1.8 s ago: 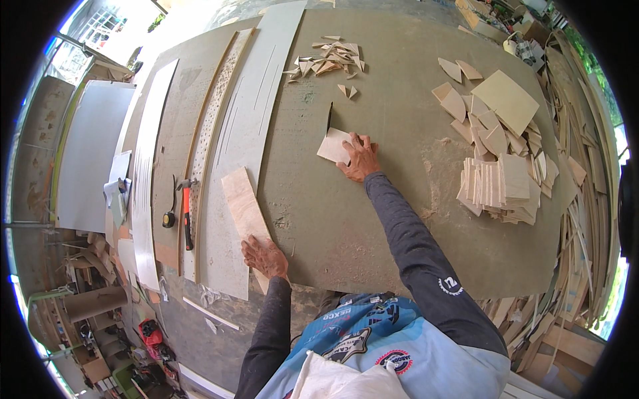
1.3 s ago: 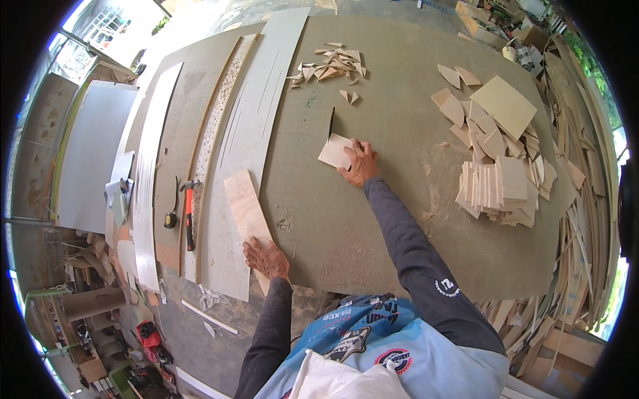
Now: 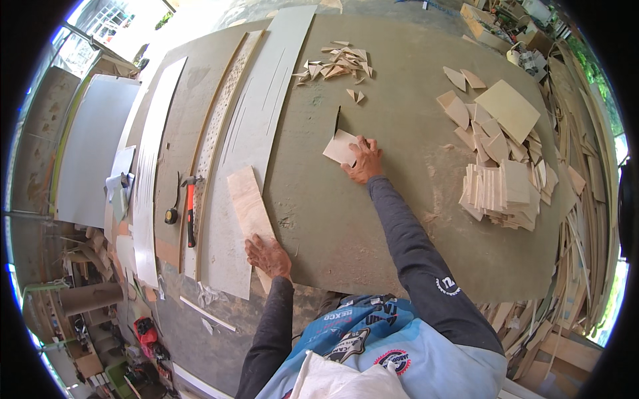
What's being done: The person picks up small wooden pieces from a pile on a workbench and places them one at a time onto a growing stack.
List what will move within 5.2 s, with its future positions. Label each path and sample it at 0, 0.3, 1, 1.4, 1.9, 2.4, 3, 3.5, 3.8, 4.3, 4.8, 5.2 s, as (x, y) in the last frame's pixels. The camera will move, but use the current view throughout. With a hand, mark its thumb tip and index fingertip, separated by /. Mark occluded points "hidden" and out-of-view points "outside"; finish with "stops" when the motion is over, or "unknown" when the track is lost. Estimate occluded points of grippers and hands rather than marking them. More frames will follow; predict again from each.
small plywood piece: (341, 148) (341, 148) (342, 141) (344, 130) (346, 141) (346, 150) stops
right hand: (345, 166)/(351, 148) (345, 166)/(352, 148) (346, 161)/(351, 142) (346, 147)/(354, 131) (354, 163)/(356, 143) (354, 172)/(353, 153) (359, 174)/(356, 154) (358, 174)/(355, 154) (356, 172)/(354, 152) (356, 175)/(355, 154) (351, 172)/(352, 152) (355, 176)/(353, 155)

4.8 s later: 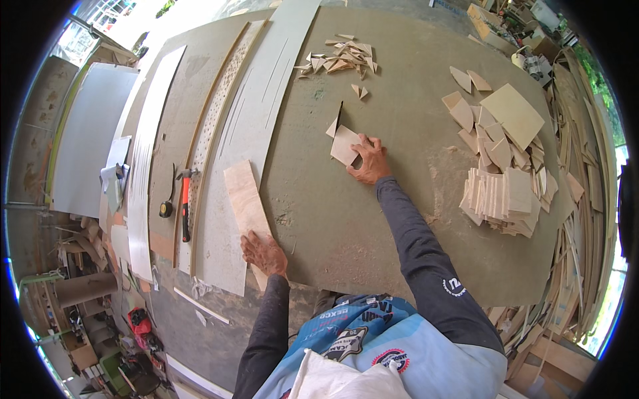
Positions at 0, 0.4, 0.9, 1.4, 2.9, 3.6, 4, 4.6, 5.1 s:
right hand: (351, 169)/(354, 149) (355, 173)/(355, 152) (352, 171)/(353, 150) (352, 169)/(353, 148) (349, 165)/(353, 145) stops

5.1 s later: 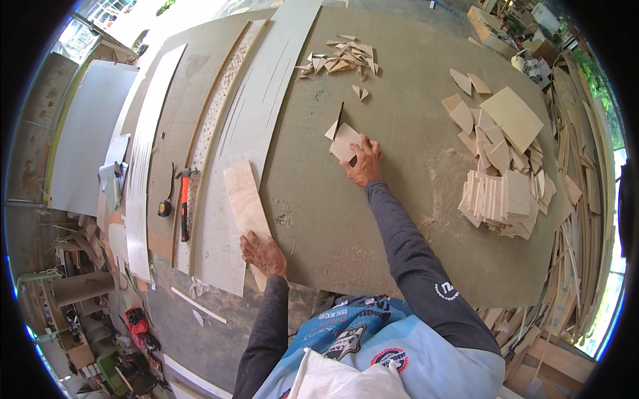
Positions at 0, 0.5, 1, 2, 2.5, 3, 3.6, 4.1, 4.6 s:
right hand: (343, 165)/(351, 148) (341, 161)/(350, 144) (344, 167)/(351, 149) (338, 160)/(349, 144) (349, 156)/(351, 145) (350, 155)/(353, 147) (350, 153)/(353, 144) stops

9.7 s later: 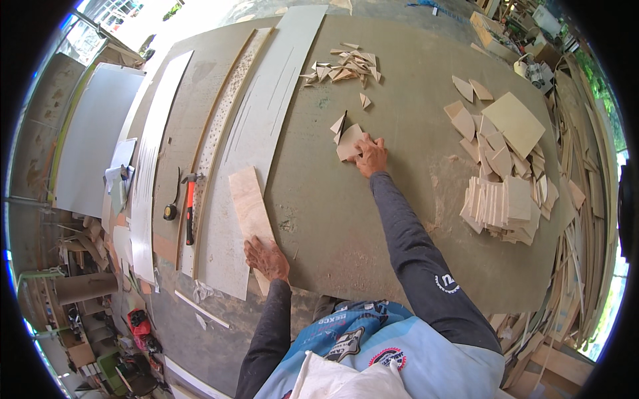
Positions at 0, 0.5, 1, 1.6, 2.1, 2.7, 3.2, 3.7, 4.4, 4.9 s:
small plywood piece: (350, 143) (350, 144) (351, 143) (351, 142) (352, 142) (353, 141) (354, 140) (354, 139) (355, 138) (391, 128)
right hand: (351, 157)/(356, 147) (351, 160)/(355, 150) (350, 160)/(355, 150) (351, 159)/(356, 147) (350, 158)/(356, 147) (349, 155)/(357, 147) (349, 154)/(356, 146) (348, 152)/(357, 145) (347, 150)/(357, 144) (383, 136)/(395, 135)

